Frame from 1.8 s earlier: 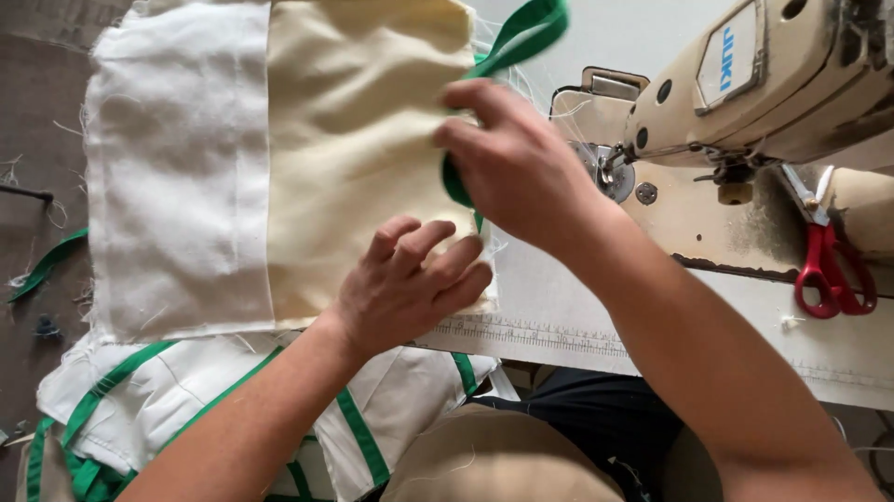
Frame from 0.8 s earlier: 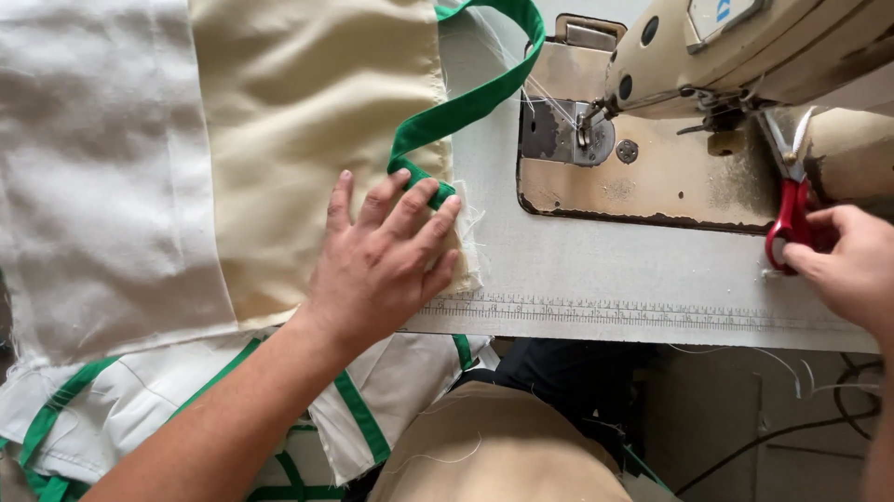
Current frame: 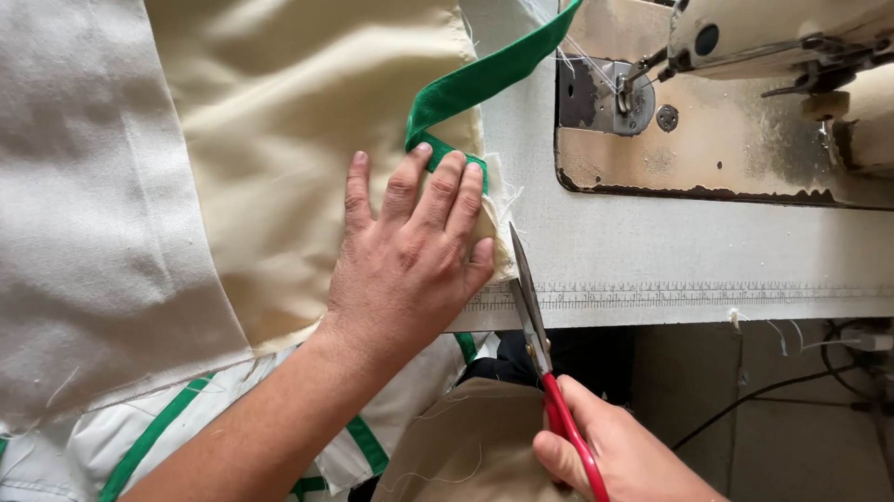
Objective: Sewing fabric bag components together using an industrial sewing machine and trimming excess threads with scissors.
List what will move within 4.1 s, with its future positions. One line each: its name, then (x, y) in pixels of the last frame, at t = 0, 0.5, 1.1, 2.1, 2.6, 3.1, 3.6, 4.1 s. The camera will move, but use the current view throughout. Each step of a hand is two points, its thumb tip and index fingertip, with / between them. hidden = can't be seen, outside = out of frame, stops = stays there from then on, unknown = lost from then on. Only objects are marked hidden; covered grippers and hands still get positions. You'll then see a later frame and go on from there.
cream and white fabric bag with green straps: (217, 181) (232, 170) (233, 167) (231, 153) (233, 149) (247, 191) (259, 210) (265, 206)
red-handled scissors: (542, 365) (536, 356) (527, 323) (520, 289) (524, 282) (686, 345) (638, 377) (823, 321)
small white fabric strip: hidden hidden (503, 185) (503, 185) (503, 185) (690, 259) (661, 245) (661, 245)
left hand: (491, 236)/(477, 167) (488, 232)/(475, 163) (482, 223)/(473, 158) (480, 214)/(467, 158) (486, 218)/(470, 156) (639, 270)/(685, 167) (668, 82)/outside outside
right hand: (530, 436)/(547, 441) (530, 435)/(535, 433) (523, 403)/(522, 400) (508, 368)/(519, 376) (523, 361)/(516, 364) (672, 395)/(650, 407) (602, 445)/(633, 417) (766, 388)/(737, 400)

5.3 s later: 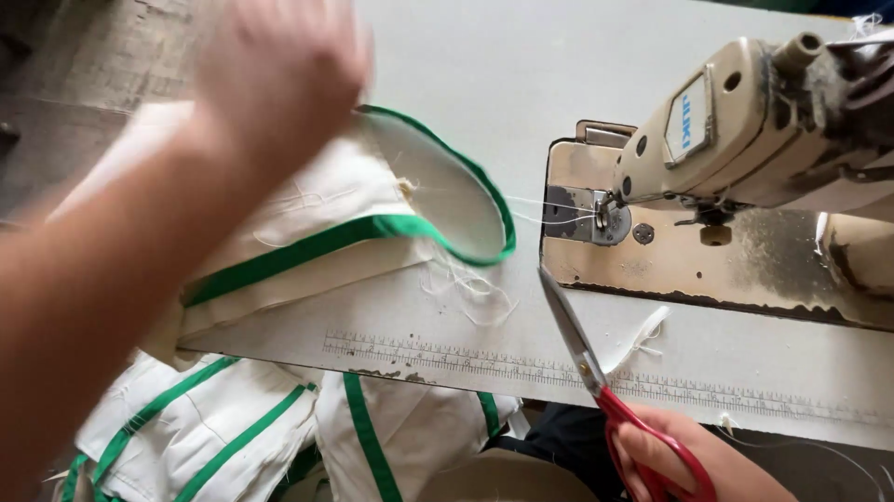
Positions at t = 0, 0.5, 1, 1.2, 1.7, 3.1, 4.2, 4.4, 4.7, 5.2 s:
cream and white fabric bag with green straps: hidden (235, 193) (280, 171) (286, 192) (281, 202) (276, 243) (292, 252) stops
red-handled scissors: (598, 388) (506, 403) (551, 375) (566, 380) (571, 294) (561, 441) (527, 402) (532, 406) (530, 401) (514, 374)
right hand: (609, 424)/(619, 470) (508, 451)/(524, 464) (554, 419)/(566, 443) (566, 431)/(577, 450) (566, 356)/(620, 328) (570, 499)/outside (505, 456)/(542, 465) (509, 465)/(549, 470) (510, 459)/(537, 462) (498, 424)/(521, 433)

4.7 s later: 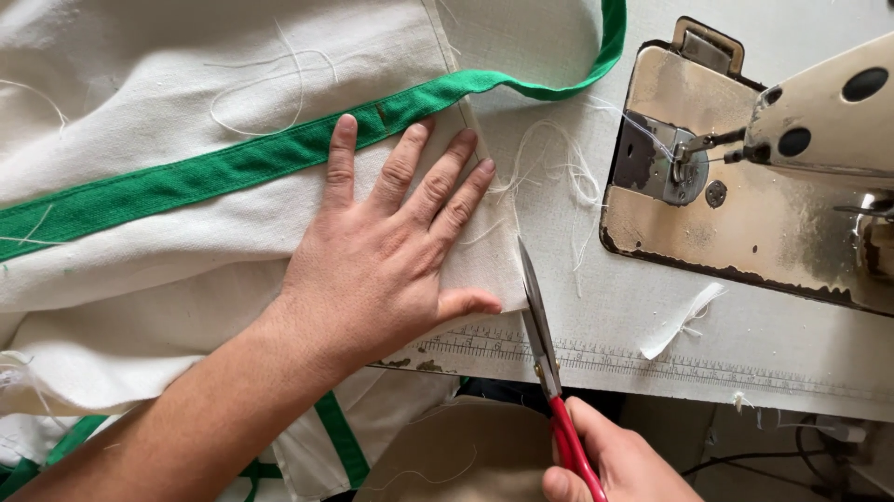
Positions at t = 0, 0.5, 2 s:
cream and white fabric bag with green straps: (237, 188) (229, 176) (276, 107)
red-handled scissors: (552, 390) (540, 362) (698, 375)
small white fabric strip: (683, 321) (683, 321) (807, 276)
left hand: (509, 313)/(492, 159) (506, 315)/(486, 151) (494, 227)/(466, 77)
right hand: (539, 471)/(552, 455) (528, 432)/(544, 431) (684, 428)/(672, 408)

